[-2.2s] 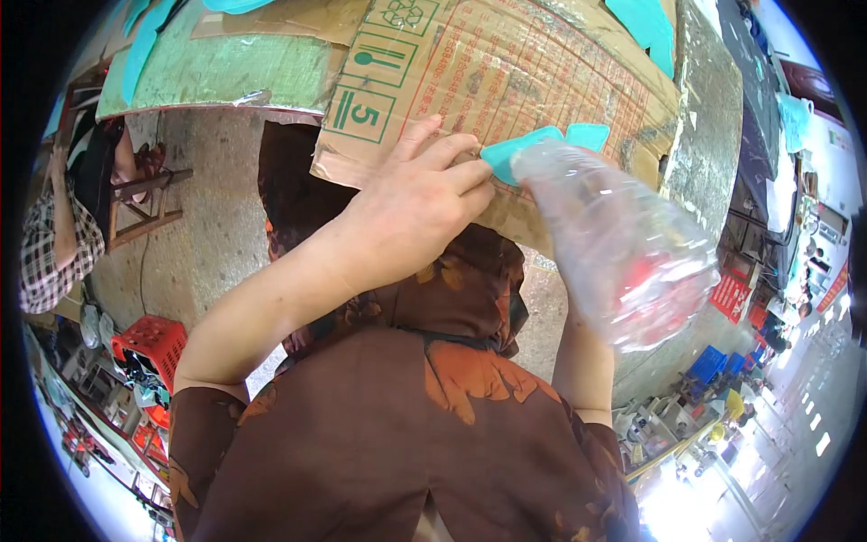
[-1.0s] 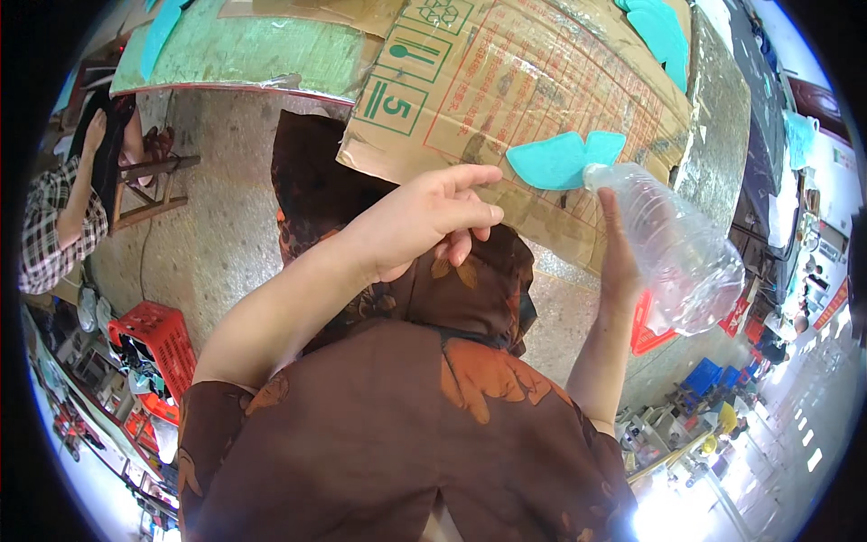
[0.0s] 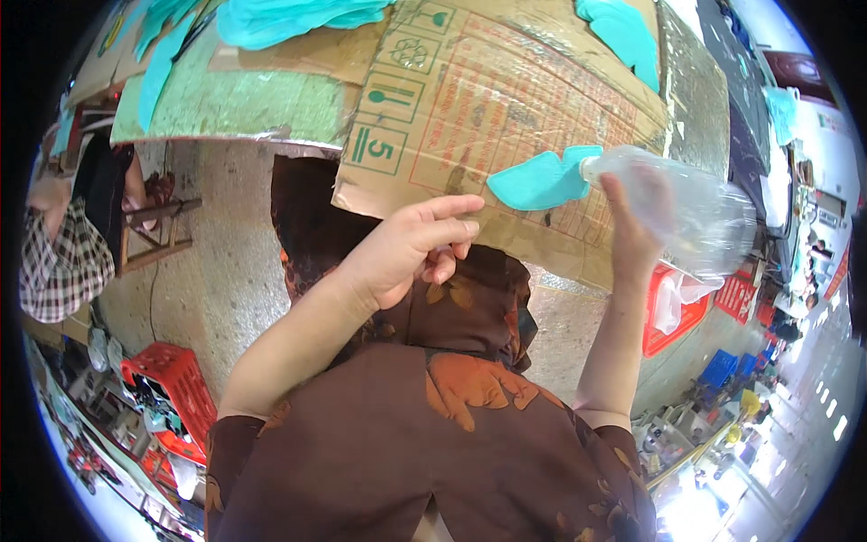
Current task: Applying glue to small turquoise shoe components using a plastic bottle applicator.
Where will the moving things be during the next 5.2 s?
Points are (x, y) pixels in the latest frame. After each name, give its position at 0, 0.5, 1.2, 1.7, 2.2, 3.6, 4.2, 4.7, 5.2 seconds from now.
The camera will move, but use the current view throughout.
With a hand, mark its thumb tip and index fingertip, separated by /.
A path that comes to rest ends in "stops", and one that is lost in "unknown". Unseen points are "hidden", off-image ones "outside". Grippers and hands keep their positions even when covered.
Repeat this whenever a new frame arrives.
clear plastic glue bottle: (673, 207) (693, 224) (588, 203) (650, 229) (705, 217) (707, 240) (702, 235) (727, 254) (691, 212)
turquoise notched shoe piece: hidden hidden hidden hidden hidden (632, 27) (633, 31) (554, 149) (546, 166)
left hand: (472, 225)/(477, 208) (491, 190)/(502, 197) (471, 178)/(469, 173) (471, 224)/(471, 203) (508, 191)/(511, 194) (586, 22)/outside (613, 18)/(595, 2) (526, 169)/(514, 133) (508, 205)/(517, 172)
right hand: (610, 179)/(631, 165) (670, 197)/(670, 185) (541, 182)/(560, 144) (591, 209)/(609, 181) (683, 195)/(685, 180) (682, 211)/(687, 208) (675, 206)/(686, 203) (705, 214)/(720, 199) (617, 182)/(647, 167)

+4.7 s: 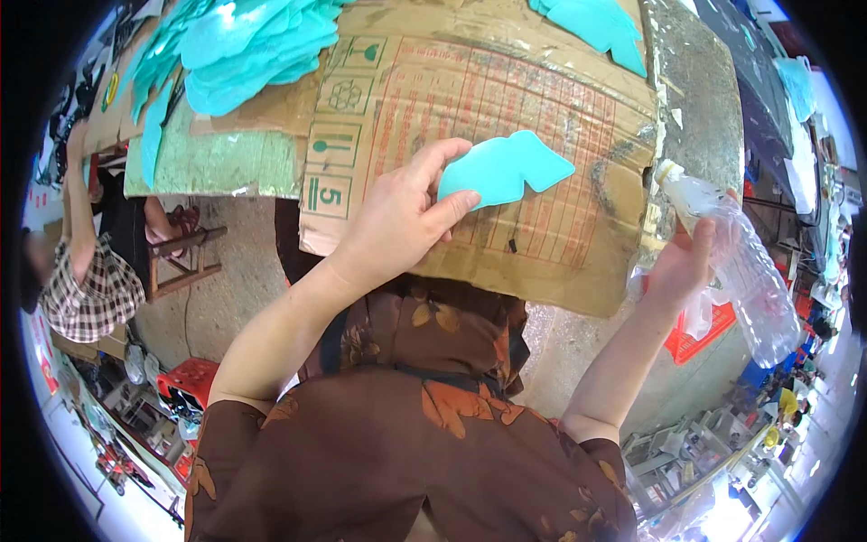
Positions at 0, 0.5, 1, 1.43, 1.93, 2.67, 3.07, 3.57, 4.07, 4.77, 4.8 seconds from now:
clear plastic glue bottle: (736, 262) (683, 218) (660, 167) (667, 175) (758, 261) (777, 252) (803, 377) (661, 221) (657, 176) (616, 163) (623, 155)
turquoise notched shoe piece: (504, 168) (495, 188) (495, 189) (497, 188) (503, 189) (508, 188) (502, 187) (488, 183) (493, 184) (473, 188) (474, 188)
left hand: (472, 196)/(463, 156) (462, 235)/(464, 200) (453, 242)/(465, 218) (450, 239)/(464, 216) (447, 240)/(461, 215) (445, 236)/(460, 214) (447, 240)/(462, 214) (440, 220)/(453, 200) (447, 224)/(459, 204) (427, 236)/(440, 212) (427, 236)/(440, 212)
right hand: (705, 216)/(726, 194) (591, 192)/(628, 169) (571, 173)/(599, 153) (583, 175)/(610, 155) (731, 230)/(738, 211) (761, 233)/(754, 208) (804, 299)/(805, 256) (580, 191)/(615, 170) (566, 169)/(598, 149) (535, 167)/(559, 141) (535, 168)/(560, 142)

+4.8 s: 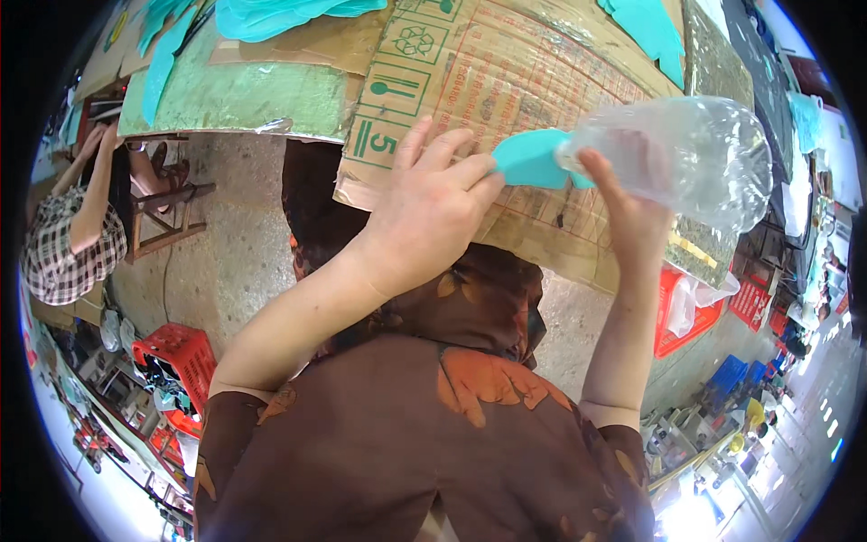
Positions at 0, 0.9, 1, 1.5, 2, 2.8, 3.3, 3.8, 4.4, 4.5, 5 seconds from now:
clear plastic glue bottle: (673, 157) (698, 213) (675, 231) (680, 212) (659, 174) (643, 201) (642, 235) (637, 205) (638, 185) (643, 166) (444, 228)
left hand: (477, 200)/(496, 177) (477, 208)/(493, 186) (480, 208)/(497, 186) (469, 207)/(486, 182) (477, 263)/(481, 242) (474, 269)/(485, 247) (453, 202)/(465, 184) (445, 206)/(453, 181) (419, 179)/(436, 159) (426, 180)/(441, 159) (468, 201)/(474, 154)
right hand: (591, 151)/(618, 132) (621, 181)/(651, 172) (605, 186)/(637, 174) (577, 188)/(620, 167) (562, 160)/(590, 135) (571, 162)/(603, 139) (561, 197)/(598, 178) (547, 178)/(569, 147) (560, 178)/(572, 147) (562, 171)/(575, 141) (518, 179)/(544, 143)

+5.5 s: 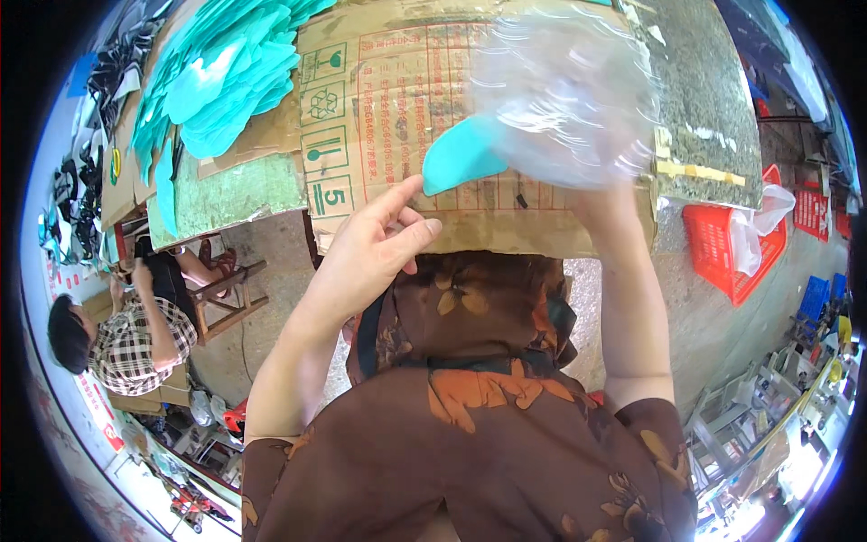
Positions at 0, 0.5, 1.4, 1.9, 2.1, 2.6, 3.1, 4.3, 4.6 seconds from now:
clear plastic glue bottle: (562, 102) (687, 133) (678, 144) (634, 76) (643, 136) (619, 59) (645, 85) hidden (603, 87)
turquoise notched shoe piece: (469, 149) (469, 149) (483, 144) (482, 147) (483, 148) (481, 147) (480, 147) (449, 149) (444, 134)
left hand: (436, 223)/(422, 189) (415, 178)/(419, 176) (406, 209)/(417, 190) (420, 221)/(436, 191) (422, 221)/(438, 192) (422, 218)/(436, 191) (423, 215)/(439, 187) (428, 223)/(421, 172) (471, 230)/(425, 123)
right hand: (538, 114)/(555, 79) (701, 148)/(694, 112) (580, 132)/(602, 96) (536, 119)/(554, 86) (539, 132)/(558, 94) (522, 96)/(549, 68) (574, 91)/(582, 58) (779, 129)/(785, 77) (524, 133)/(546, 93)

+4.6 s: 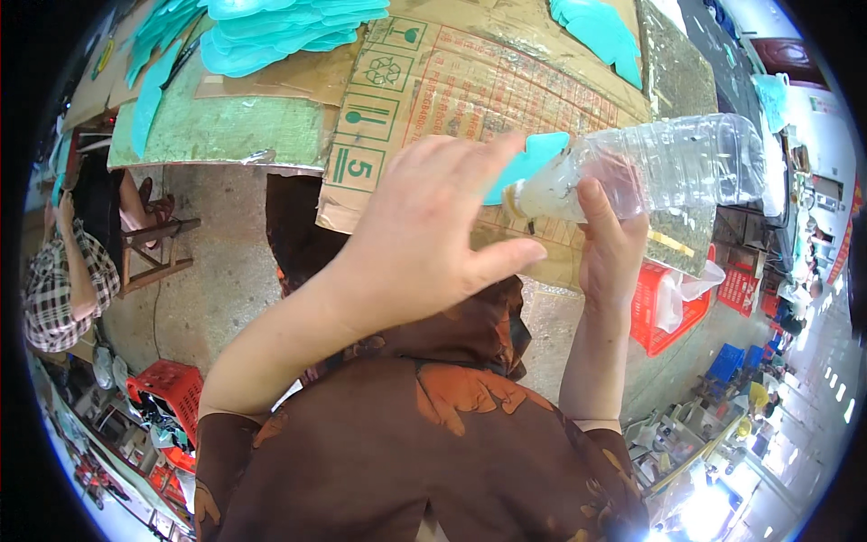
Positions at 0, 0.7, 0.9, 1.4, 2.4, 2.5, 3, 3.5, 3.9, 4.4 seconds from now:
clear plastic glue bottle: (643, 168) (624, 159) (615, 153) (545, 94) (607, 135) (607, 137) (728, 207) (745, 235) (730, 212) (659, 226)
turquoise notched shoe piece: (531, 159) (531, 159) (531, 159) (531, 159) (531, 159) (531, 159) (531, 159) (515, 172) (521, 171) (515, 165)
left hand: (521, 245)/(519, 143) (553, 275)/(548, 179) (539, 273)/(539, 181) (534, 198)/(526, 155) (558, 204)/(543, 158) (555, 197)/(539, 151) (549, 230)/(547, 107) (463, 210)/(470, 175) (464, 222)/(470, 185) (571, 266)/(556, 202)
right hand: (580, 181)/(591, 152) (699, 269)/(598, 99) (660, 283)/(602, 106) (783, 268)/(754, 262) (558, 165)/(583, 114) (569, 170)/(585, 110) (684, 204)/(716, 159) (730, 211)/(749, 188) (699, 191)/(732, 176) (646, 271)/(650, 156)

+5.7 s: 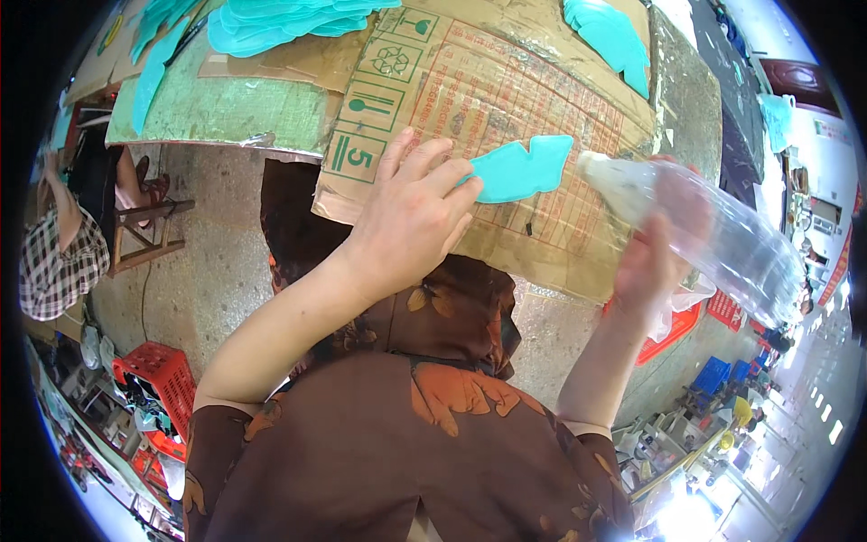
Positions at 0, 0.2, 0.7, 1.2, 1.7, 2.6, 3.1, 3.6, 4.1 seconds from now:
clear plastic glue bottle: (698, 228) (648, 193) (655, 155) (644, 184) (647, 164) (593, 172) (589, 208) (643, 215) (600, 171)
turquoise notched shoe piece: (519, 171) (516, 171) (511, 171) (514, 170) (510, 172) (453, 185) stops
left hand: (461, 216)/(477, 185) (457, 218)/(475, 188) (456, 209)/(472, 186) (465, 195)/(473, 178) (450, 211)/(463, 189) (420, 207)/(412, 196) (406, 187)/(396, 179) (421, 208)/(433, 187) (417, 198)/(426, 181)
right hand: (648, 217)/(688, 171) (570, 188)/(615, 147) (584, 162)/(617, 131) (574, 180)/(603, 145) (569, 170)/(602, 136) (508, 173)/(547, 129) (499, 196)/(543, 139) (556, 202)/(602, 162) (497, 186)/(535, 140)

